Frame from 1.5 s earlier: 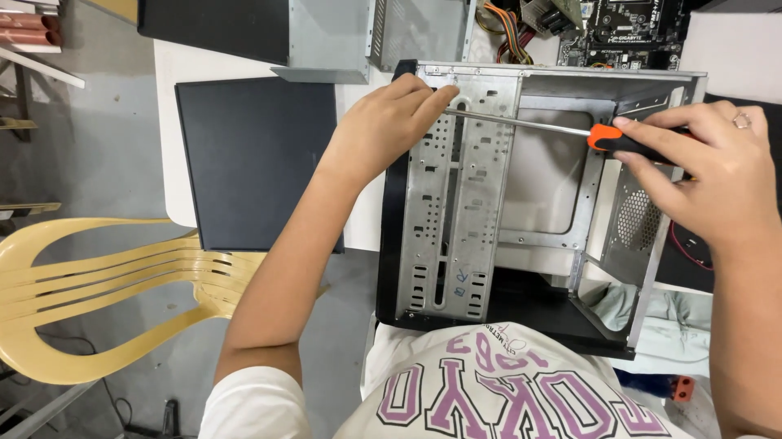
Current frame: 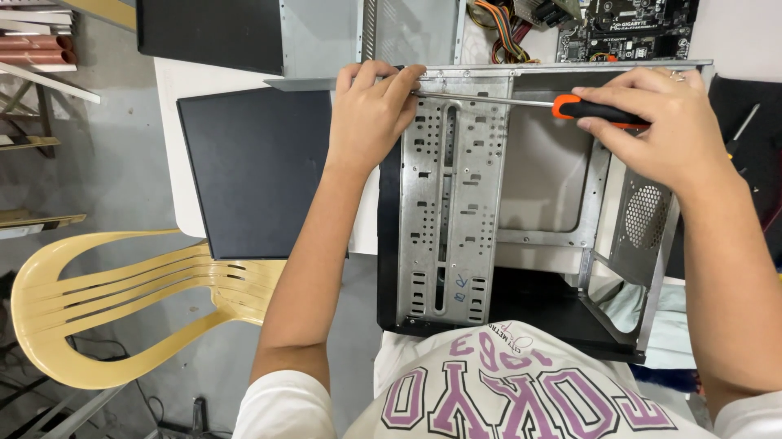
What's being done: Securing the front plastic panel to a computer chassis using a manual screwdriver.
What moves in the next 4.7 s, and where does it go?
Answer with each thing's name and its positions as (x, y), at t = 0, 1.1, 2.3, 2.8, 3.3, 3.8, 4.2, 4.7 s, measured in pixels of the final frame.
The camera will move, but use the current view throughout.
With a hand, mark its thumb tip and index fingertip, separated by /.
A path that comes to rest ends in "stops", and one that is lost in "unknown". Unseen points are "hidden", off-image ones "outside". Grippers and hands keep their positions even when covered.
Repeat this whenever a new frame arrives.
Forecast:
orange and black screwdriver: (553, 106) (543, 109) (544, 96) (547, 97) (547, 89) (547, 90) (550, 85) (547, 96)
left hand: (402, 87)/(416, 72) (402, 103)/(377, 67) stops
right hand: (582, 124)/(579, 95) (598, 116)/(629, 76) (655, 68)/(616, 112) (664, 77)/(629, 94) (649, 77)/(645, 68) (632, 93)/(646, 62) (644, 85)/(656, 61) (649, 66)/(637, 95)

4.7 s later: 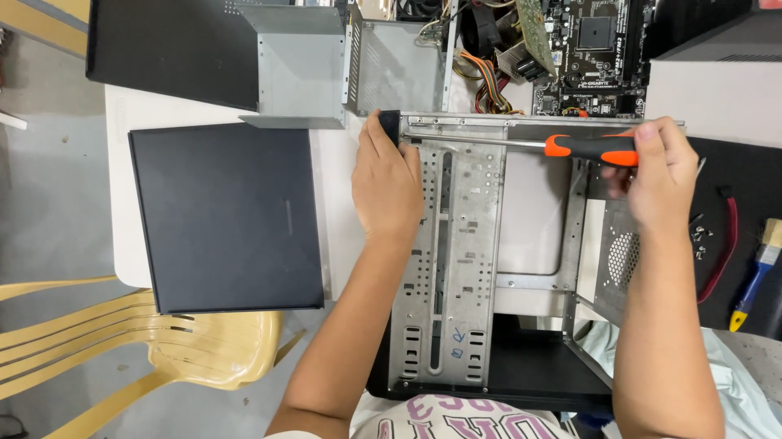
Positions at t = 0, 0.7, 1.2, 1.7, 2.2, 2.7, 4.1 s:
right hand: (643, 123)/(630, 148) (639, 132)/(621, 134) (645, 127)/(640, 147) (639, 152)/(640, 135) (636, 136)/(626, 130) (642, 137)/(641, 132) (634, 127)/(621, 147)

